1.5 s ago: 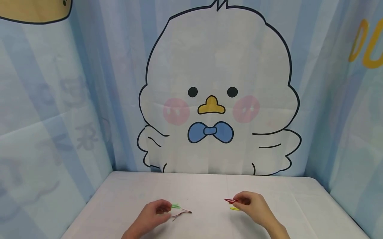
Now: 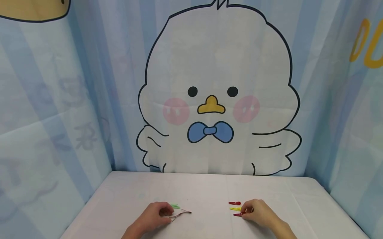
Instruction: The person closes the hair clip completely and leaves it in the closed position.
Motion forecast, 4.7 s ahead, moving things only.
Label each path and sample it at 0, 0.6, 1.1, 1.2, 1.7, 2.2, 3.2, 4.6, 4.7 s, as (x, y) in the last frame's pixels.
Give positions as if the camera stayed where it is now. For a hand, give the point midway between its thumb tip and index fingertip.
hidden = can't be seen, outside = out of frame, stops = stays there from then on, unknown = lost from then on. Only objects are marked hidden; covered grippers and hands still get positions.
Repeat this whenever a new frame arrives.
red snap hair clip: (176, 216) (176, 216) (176, 215) (176, 215) (178, 207) (187, 201) (202, 204) stops
left hand: (174, 215) (173, 215) (173, 213) (172, 213) (175, 207) (183, 201) (198, 202) stops
right hand: (242, 213) (242, 214) (239, 213) (239, 213) (241, 207) (239, 196) (212, 200) (209, 202) (209, 202)

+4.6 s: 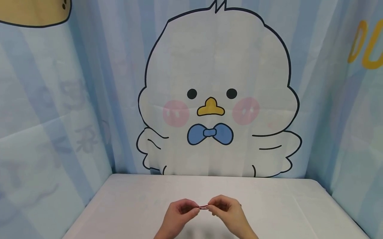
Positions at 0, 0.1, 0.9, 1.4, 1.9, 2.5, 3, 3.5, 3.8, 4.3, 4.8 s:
red snap hair clip: (203, 207) (203, 208) (203, 208) (203, 206) (203, 206) (203, 206) (205, 204) (211, 200) (216, 201) (228, 204) (232, 210)
left hand: (200, 205) (199, 205) (199, 206) (200, 205) (199, 204) (198, 202) (190, 197) (178, 193) (176, 197) (176, 204) (178, 210)
right hand: (209, 204) (208, 204) (208, 205) (208, 203) (206, 205) (206, 206) (209, 204) (215, 200) (220, 201) (231, 204) (236, 210)

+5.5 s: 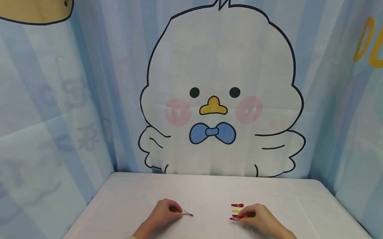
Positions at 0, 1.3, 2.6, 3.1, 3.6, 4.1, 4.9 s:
red snap hair clip: (187, 214) (187, 213) (189, 204) (193, 202) (198, 202) (204, 204) (205, 208)
left hand: (183, 212) (184, 212) (186, 201) (189, 198) (194, 198) (199, 199) (201, 204)
right hand: (239, 218) (242, 220) (237, 199) (230, 195) (222, 196) (214, 200) (210, 205)

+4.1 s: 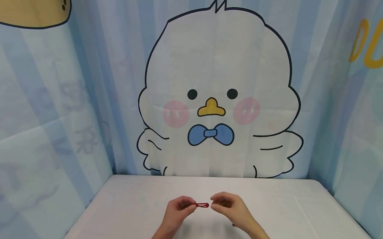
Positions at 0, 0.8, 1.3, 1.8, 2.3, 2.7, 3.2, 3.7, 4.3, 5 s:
red snap hair clip: (202, 205) (203, 209) (203, 210) (203, 211) (204, 211) (204, 210) (205, 212) (207, 207) (212, 201) (217, 199)
left hand: (197, 201) (200, 206) (200, 207) (200, 210) (200, 209) (200, 208) (200, 209) (192, 200) (181, 195) (178, 200)
right hand: (212, 201) (209, 206) (209, 206) (207, 207) (208, 207) (208, 206) (206, 211) (209, 207) (214, 202) (220, 199)

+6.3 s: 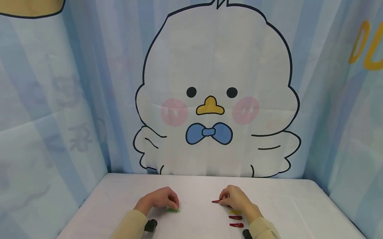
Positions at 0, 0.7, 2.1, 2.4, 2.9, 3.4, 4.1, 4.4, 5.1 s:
green snap hair clip: (174, 210) (174, 206) (190, 198) (192, 195) (194, 196) (198, 197) (202, 201) (205, 203) (204, 206)
left hand: (179, 206) (181, 199) (190, 192) (191, 189) (192, 191) (194, 193) (198, 197) (200, 199) (201, 203)
right hand: (221, 200) (220, 197) (217, 188) (215, 190) (211, 192) (208, 194) (208, 200) (209, 202) (210, 203)

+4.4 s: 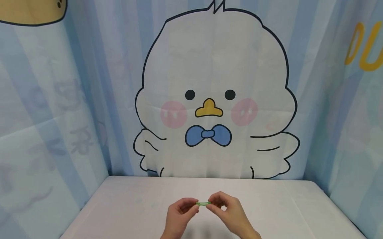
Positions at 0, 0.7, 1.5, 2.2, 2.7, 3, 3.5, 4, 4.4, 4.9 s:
green snap hair clip: (203, 204) (203, 207) (202, 207) (203, 207) (204, 207) (205, 208) (205, 208) (208, 204) (213, 201) (216, 200)
left hand: (200, 201) (200, 204) (199, 205) (200, 204) (199, 205) (200, 206) (201, 206) (193, 199) (186, 200) (180, 205)
right hand: (208, 203) (209, 204) (208, 205) (207, 204) (207, 207) (208, 207) (208, 206) (212, 203) (216, 200) (219, 199)

